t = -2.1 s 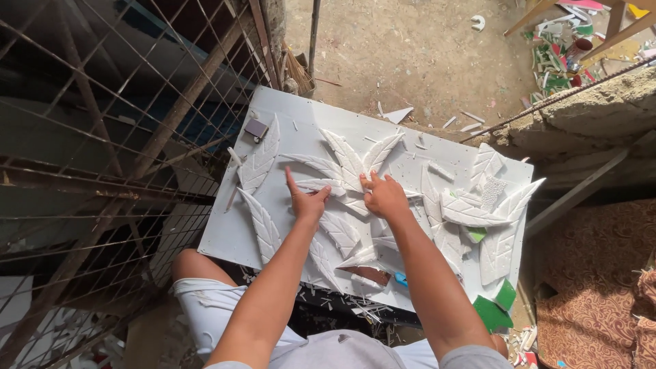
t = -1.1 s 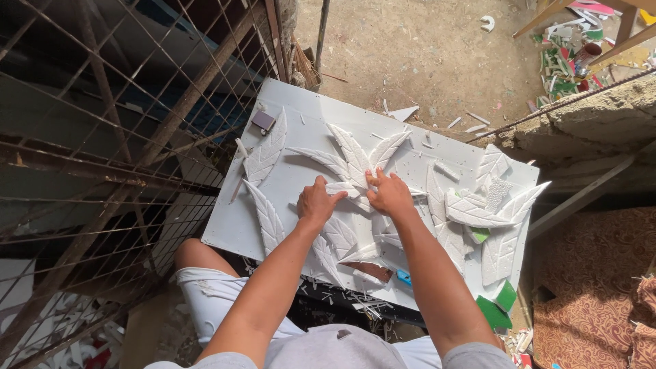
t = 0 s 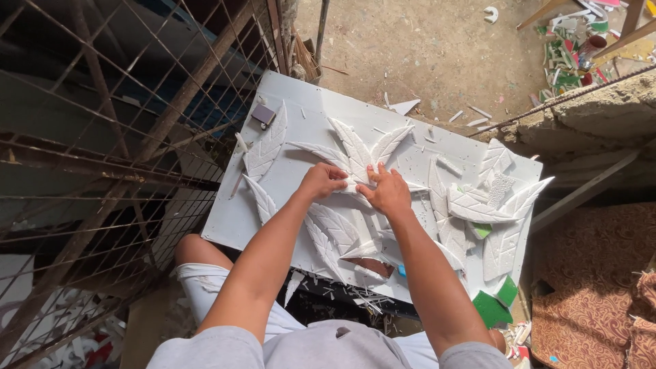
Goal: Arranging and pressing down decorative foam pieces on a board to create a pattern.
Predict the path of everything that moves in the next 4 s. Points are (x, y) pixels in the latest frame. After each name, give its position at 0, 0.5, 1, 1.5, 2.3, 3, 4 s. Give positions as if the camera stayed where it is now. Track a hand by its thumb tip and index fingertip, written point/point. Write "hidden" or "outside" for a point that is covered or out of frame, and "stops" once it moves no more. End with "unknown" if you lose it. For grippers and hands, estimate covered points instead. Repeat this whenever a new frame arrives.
long carved white foam leaf: (448, 255) (448, 255) (448, 255) (448, 255) (448, 255) (448, 255) (446, 231)
left hand: (345, 185)/(346, 176) (350, 184)/(357, 169) (350, 182)/(357, 162) (341, 195)/(346, 185) (347, 182)/(356, 170) (364, 168)/(365, 171) (359, 169)/(359, 173)
right hand: (358, 184)/(368, 168) (360, 185)/(367, 168) (358, 186)/(368, 170) (358, 187)/(368, 169) (358, 188)/(368, 170) (385, 190)/(373, 172) (431, 251)/(464, 228)

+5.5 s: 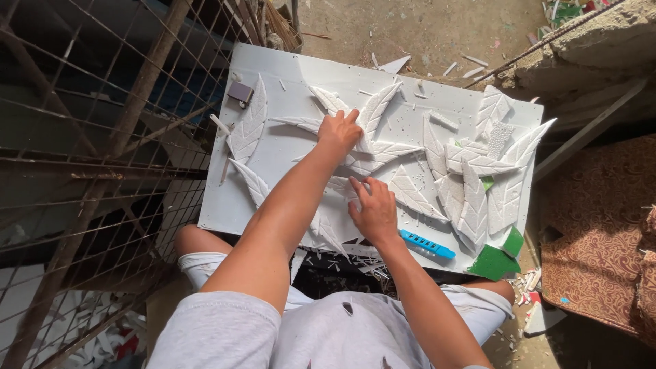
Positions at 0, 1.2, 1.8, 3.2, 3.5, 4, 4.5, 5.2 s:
small pointed white foam leaf: hidden hidden hidden hidden (361, 204) (375, 168) (370, 164) (370, 160)
right hand: (354, 202)/(352, 180) (293, 240)/(274, 236) (357, 218)/(372, 193) (300, 209)/(302, 194) (365, 193)/(364, 178) (386, 180)/(394, 169) (384, 173)/(387, 163) (379, 174)/(384, 154)

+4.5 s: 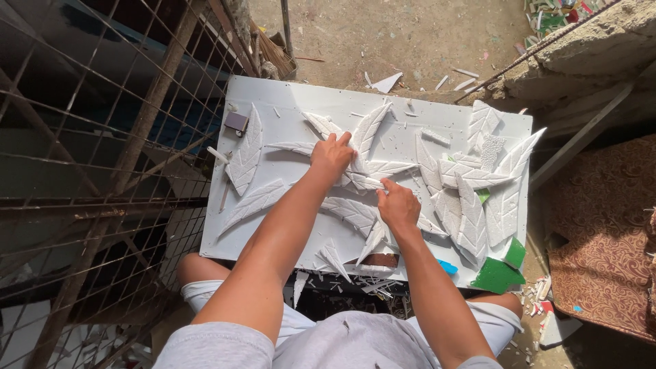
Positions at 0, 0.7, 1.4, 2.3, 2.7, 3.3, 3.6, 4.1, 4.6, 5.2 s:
left hand: (349, 159)/(347, 162) (338, 159)/(345, 163) (337, 178)/(349, 160) (336, 172)/(343, 143) (336, 182)/(335, 180) (338, 189)/(339, 175) stops
right hand: (381, 191)/(383, 181) (376, 192)/(380, 172) (393, 195)/(399, 178) (360, 190)/(366, 168) (359, 190)/(367, 168) (360, 190)/(370, 171) (360, 191)/(370, 170) (359, 192)/(370, 158) (360, 191)/(370, 159) (361, 193)/(370, 169)

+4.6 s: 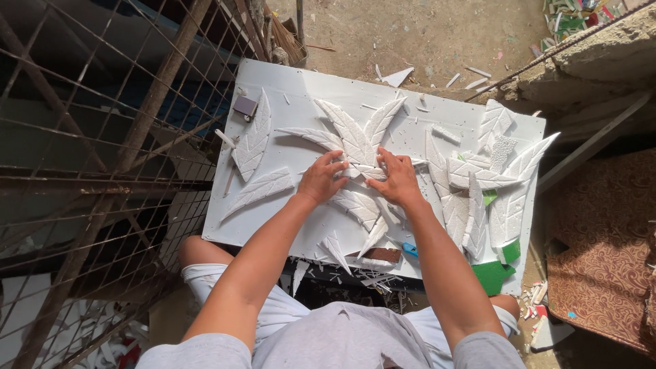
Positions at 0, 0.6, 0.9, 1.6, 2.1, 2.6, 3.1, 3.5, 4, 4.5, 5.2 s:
broad curved white foam leaf: (359, 206) (359, 206) (359, 206) (359, 206) (359, 206) (359, 206) (359, 206) (359, 206) (349, 204) (356, 214) (333, 201)
left hand: (344, 181)/(347, 170) (342, 178)/(346, 167) (342, 179)/(348, 173) (340, 173)/(352, 154) (342, 174)/(359, 172) (358, 168)/(355, 172) (358, 166)/(354, 172) (358, 167)/(355, 170) stops
right hand: (367, 183)/(379, 151) (368, 185)/(378, 161) (368, 185)/(378, 163) (368, 184)/(378, 163) (369, 185)/(378, 163) (408, 182)/(403, 160) (396, 185)/(395, 173) (397, 209)/(396, 197) (358, 224)/(363, 205) (381, 224)/(374, 194) (330, 215)/(316, 208)

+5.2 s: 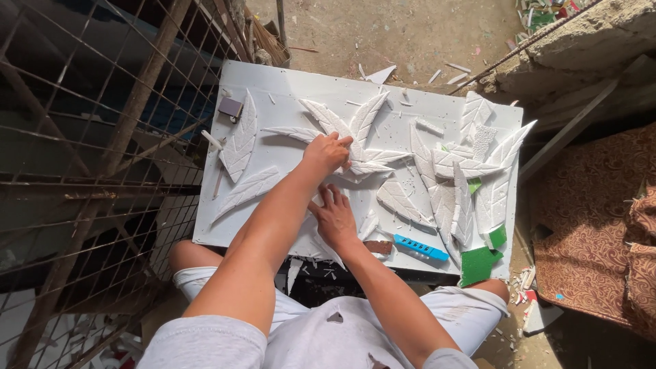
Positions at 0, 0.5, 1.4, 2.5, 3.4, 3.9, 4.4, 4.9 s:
narrow tapered white foam leaf: hidden hidden (325, 240) (349, 182) (351, 186) (371, 192) stops
wide carved white foam leaf: (466, 166) (466, 166) (466, 166) (466, 166) (466, 166) (466, 166) (462, 165) (491, 109)
right hand: (322, 212)/(307, 205) (316, 214)/(313, 208) (322, 247)/(331, 236) (340, 188)/(351, 179) (351, 207)/(359, 197) (386, 207)/(394, 198) (480, 182)/(480, 155) (493, 140)/(506, 125)

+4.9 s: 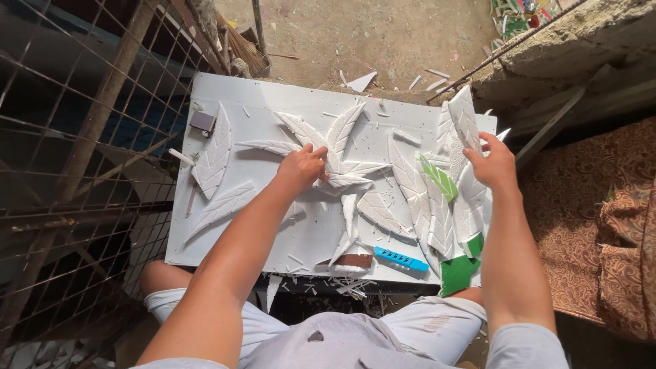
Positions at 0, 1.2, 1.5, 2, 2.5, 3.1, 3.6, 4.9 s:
wide carved white foam leaf: (464, 121) (430, 124) stops
rough-textured white foam leaf: (458, 162) (452, 183) (394, 201) (332, 209) (325, 208) (329, 203) (332, 202) (343, 202)
right hand: (467, 152)/(480, 136) (461, 199)/(458, 185) (402, 208)/(400, 199) (332, 223)/(334, 220) (324, 219)/(335, 213) (322, 219)/(328, 206) (318, 222)/(330, 208) (337, 217)/(350, 199)

